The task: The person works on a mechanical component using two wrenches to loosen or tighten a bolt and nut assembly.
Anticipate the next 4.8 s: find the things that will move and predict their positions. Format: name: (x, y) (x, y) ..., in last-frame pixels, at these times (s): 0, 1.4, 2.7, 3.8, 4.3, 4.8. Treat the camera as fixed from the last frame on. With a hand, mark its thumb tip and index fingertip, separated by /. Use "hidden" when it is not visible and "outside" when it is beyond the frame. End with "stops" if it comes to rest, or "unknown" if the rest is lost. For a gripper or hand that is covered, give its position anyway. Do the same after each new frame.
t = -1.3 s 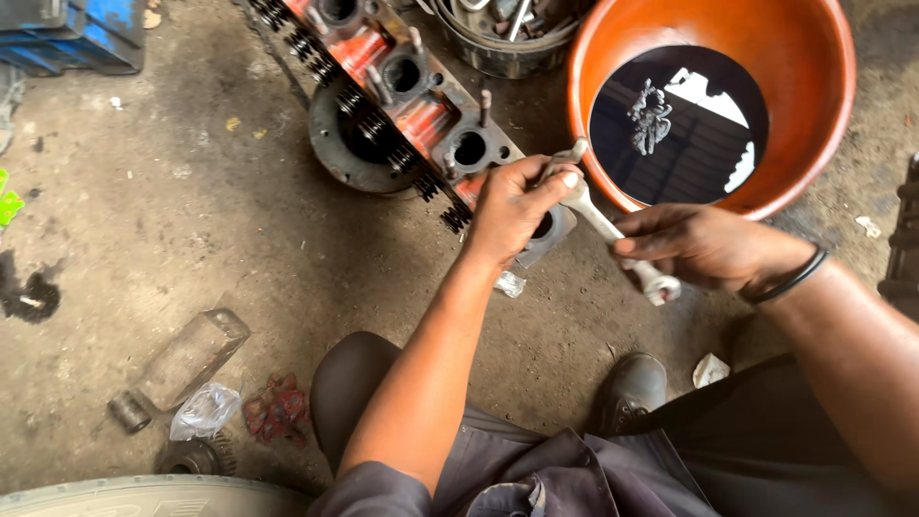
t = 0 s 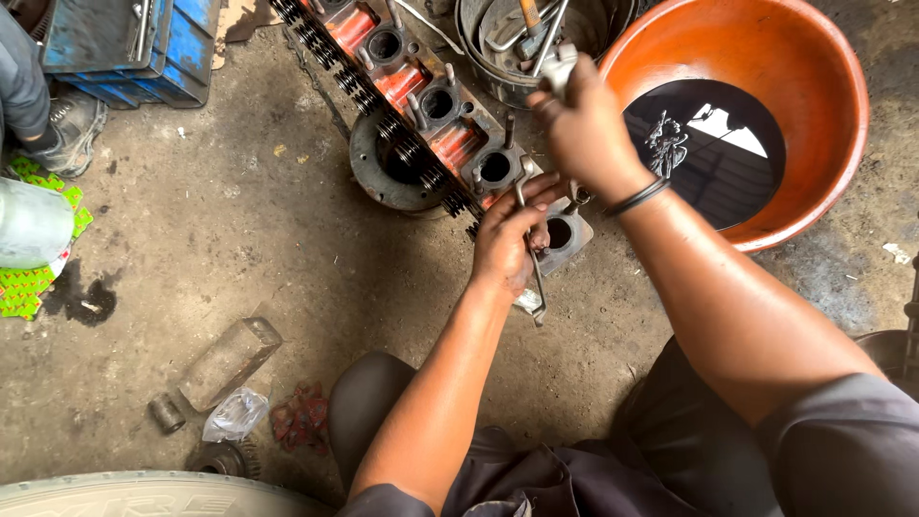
silver open-end wrench: (566, 115) (568, 114) (648, 148) (576, 119) (535, 214) (603, 249)
offset ring wrench: (530, 244) (537, 220) (540, 210) (538, 235) (539, 250) (526, 233)
left hand: (539, 212)/(546, 190) (571, 199)/(566, 186) (573, 197)/(579, 199) (558, 201)/(559, 176) (544, 190)/(560, 192) (564, 189)/(575, 192)
right hand: (534, 92)/(546, 71) (545, 98)/(546, 99) (685, 106)/(649, 126) (560, 93)/(553, 118) (532, 228)/(540, 217) (587, 248)/(580, 225)

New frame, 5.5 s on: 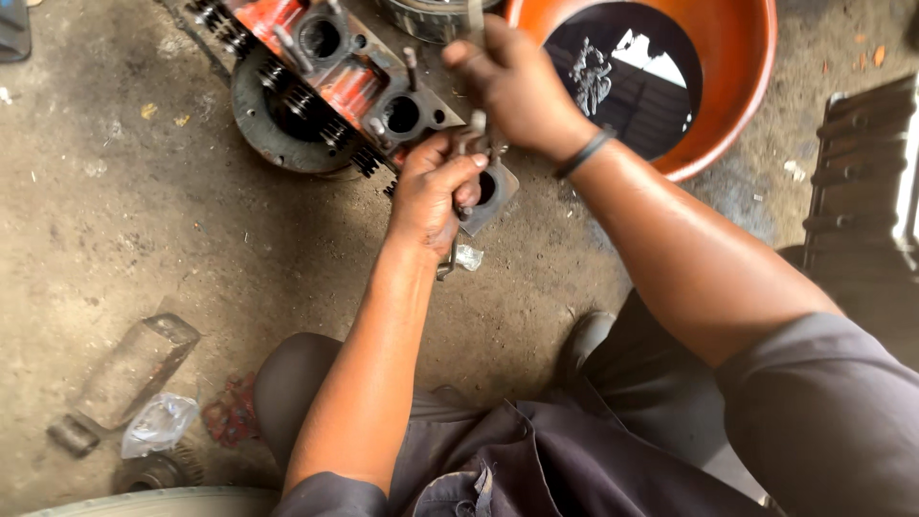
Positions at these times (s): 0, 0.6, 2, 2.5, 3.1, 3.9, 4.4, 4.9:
silver open-end wrench: (481, 65) (546, 74) (516, 86) (430, 109) (565, 104) (503, 166) (510, 148) (498, 166)
offset ring wrench: (459, 194) (457, 187) (461, 186) (458, 218) (458, 204) stops
left hand: (481, 160)/(478, 145) (492, 150)/(495, 135) (483, 152)/(490, 140) (469, 165)/(464, 162) (493, 161)/(500, 137) (485, 159)/(490, 132) stops
right hand: (448, 53)/(447, 56) (560, 24)/(538, 39) (514, 52)/(501, 73) (433, 117)/(453, 106) (562, 111)/(535, 124) (506, 165)/(495, 137) (495, 161)/(502, 131) (492, 162)/(494, 143)

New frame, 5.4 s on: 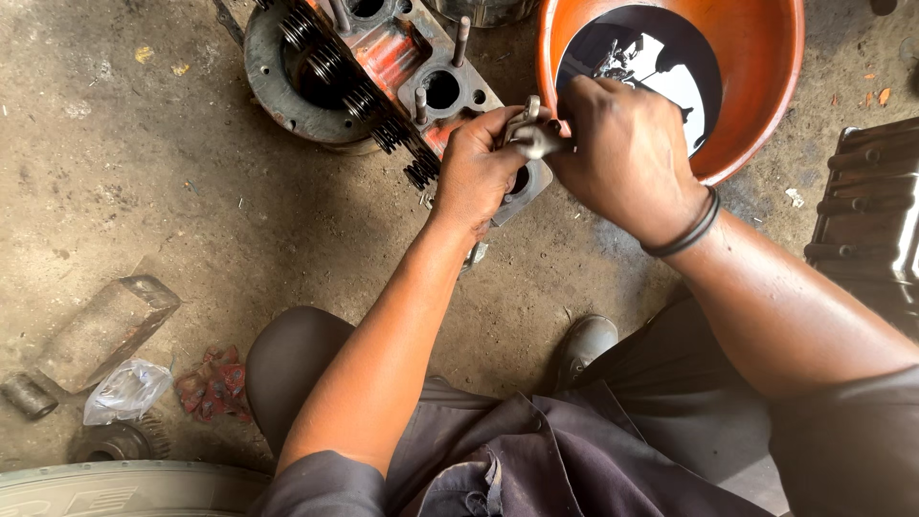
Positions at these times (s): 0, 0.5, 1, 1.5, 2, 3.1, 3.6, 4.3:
silver open-end wrench: (563, 138) (564, 136) (615, 94) (604, 105) (573, 122) (567, 144) (563, 150) (580, 131)
left hand: (537, 148)/(546, 117) (546, 146)/(550, 127) (533, 144)/(542, 111) (522, 139)/(532, 104) stops
right hand: (541, 137)/(564, 119) (533, 143)/(564, 124) (593, 106)/(577, 103) (576, 100)/(568, 107) (537, 147)/(561, 133) (546, 142)/(562, 118) (551, 148)/(557, 125) (534, 140)/(566, 123)

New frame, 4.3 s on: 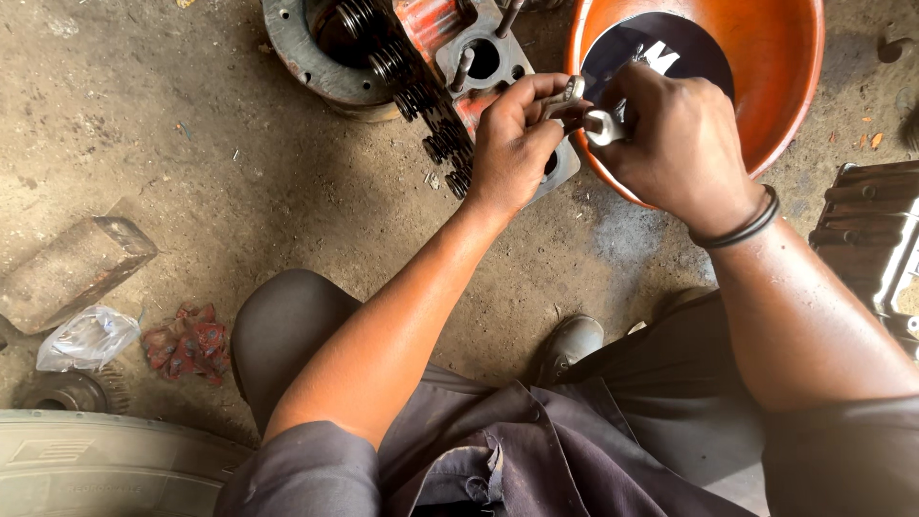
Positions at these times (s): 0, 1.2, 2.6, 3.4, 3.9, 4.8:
silver open-end wrench: (625, 119) (614, 118) (704, 61) (659, 114) (653, 96) (648, 96)
left hand: (557, 124)/(574, 92) (561, 122)/(575, 90) (570, 123)/(585, 96) (579, 122)/(592, 87) (572, 127)/(590, 84) (567, 122)/(583, 86)
right hand: (575, 123)/(610, 110) (578, 119)/(615, 115) (764, 2)/(701, 54) (708, 93)/(668, 105) (711, 64)/(669, 90) (689, 60)/(661, 90)

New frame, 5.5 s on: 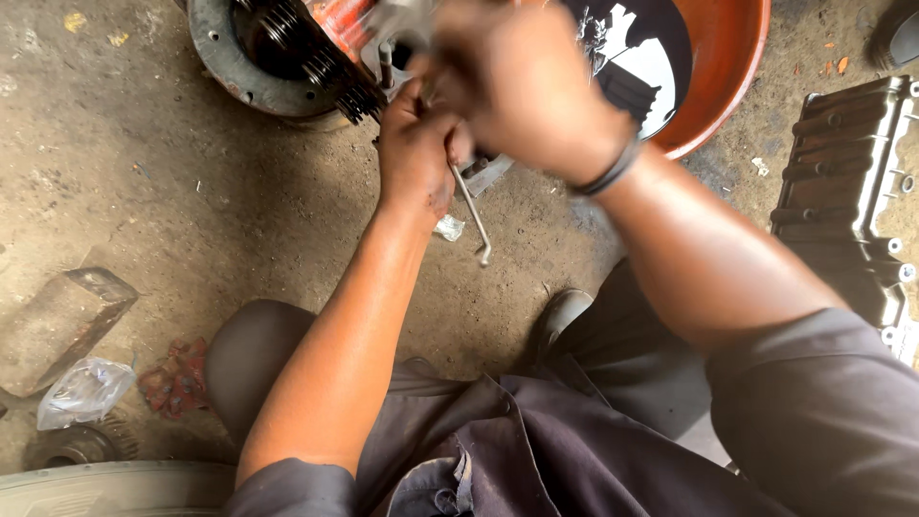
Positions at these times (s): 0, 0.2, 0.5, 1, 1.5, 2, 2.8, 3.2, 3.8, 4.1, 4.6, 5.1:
silver open-end wrench: (438, 43) (507, 43) (597, 42) (569, 49) (455, 33) (500, 174) (596, 78) (580, 55) (431, 75) (529, 164) (619, 88) (599, 80)
offset ring wrench: (455, 172) (450, 148) (458, 150) (456, 147) (461, 167) (456, 155) (455, 154) (456, 150) (432, 177) (454, 153) stops
left hand: (457, 104)/(461, 90) (492, 105)/(499, 75) (515, 105)/(518, 88) (490, 109)/(506, 68) (462, 107)/(467, 86) (494, 94)/(510, 73) (512, 107)/(526, 82) (499, 106)/(514, 75) (440, 117)/(443, 84) (489, 97)/(504, 68) (510, 104)/(528, 82) (505, 100)/(521, 76)

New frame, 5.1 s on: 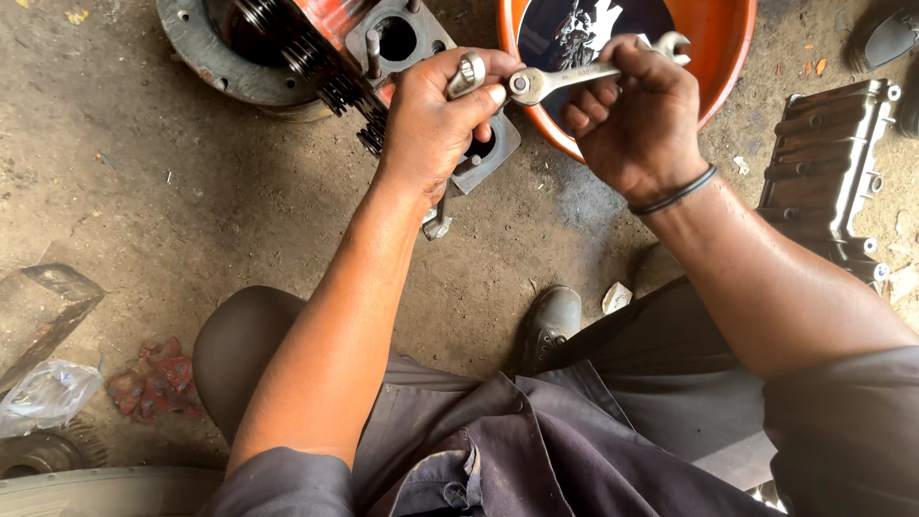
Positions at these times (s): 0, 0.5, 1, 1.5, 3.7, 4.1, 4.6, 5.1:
silver open-end wrench: (596, 70) (575, 35) (446, 84) (600, 105) hidden (548, 17) (578, 26) (539, 26)
offset ring wrench: (449, 144) (450, 142) (422, 162) (458, 145) (444, 156) (453, 152) (448, 155) (445, 153)
threaded stud with nuts: (520, 83) (526, 79) (528, 79) (530, 79) hidden (539, 67) (534, 74) (522, 73)
left hand: (500, 90)/(517, 65) (488, 86)/(506, 63) (431, 87)/(437, 65) (507, 92)/(529, 61) (493, 112)/(503, 44) (494, 105)/(503, 44) (499, 110)/(509, 47) (490, 108)/(498, 43)
right hand: (627, 42)/(616, 57) outside/(605, 23) (442, 92)/(464, 73) (642, 105)/(607, 111) unknown

